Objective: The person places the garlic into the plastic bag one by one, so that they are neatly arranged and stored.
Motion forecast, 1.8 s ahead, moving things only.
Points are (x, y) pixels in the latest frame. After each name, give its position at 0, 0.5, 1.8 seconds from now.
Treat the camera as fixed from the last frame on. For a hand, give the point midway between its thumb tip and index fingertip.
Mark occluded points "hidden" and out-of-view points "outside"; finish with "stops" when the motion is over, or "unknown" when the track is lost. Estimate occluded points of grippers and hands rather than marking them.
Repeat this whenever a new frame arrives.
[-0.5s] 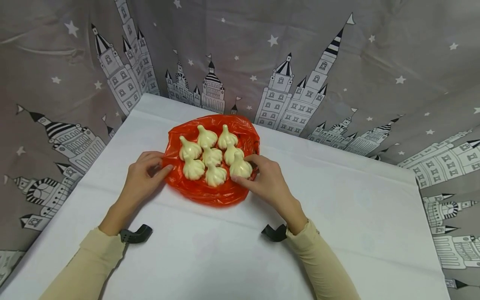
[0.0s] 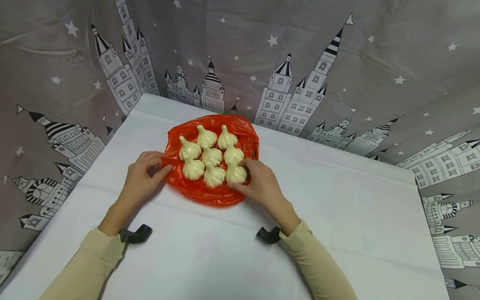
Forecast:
right hand: (225, 176) (224, 176) (257, 177)

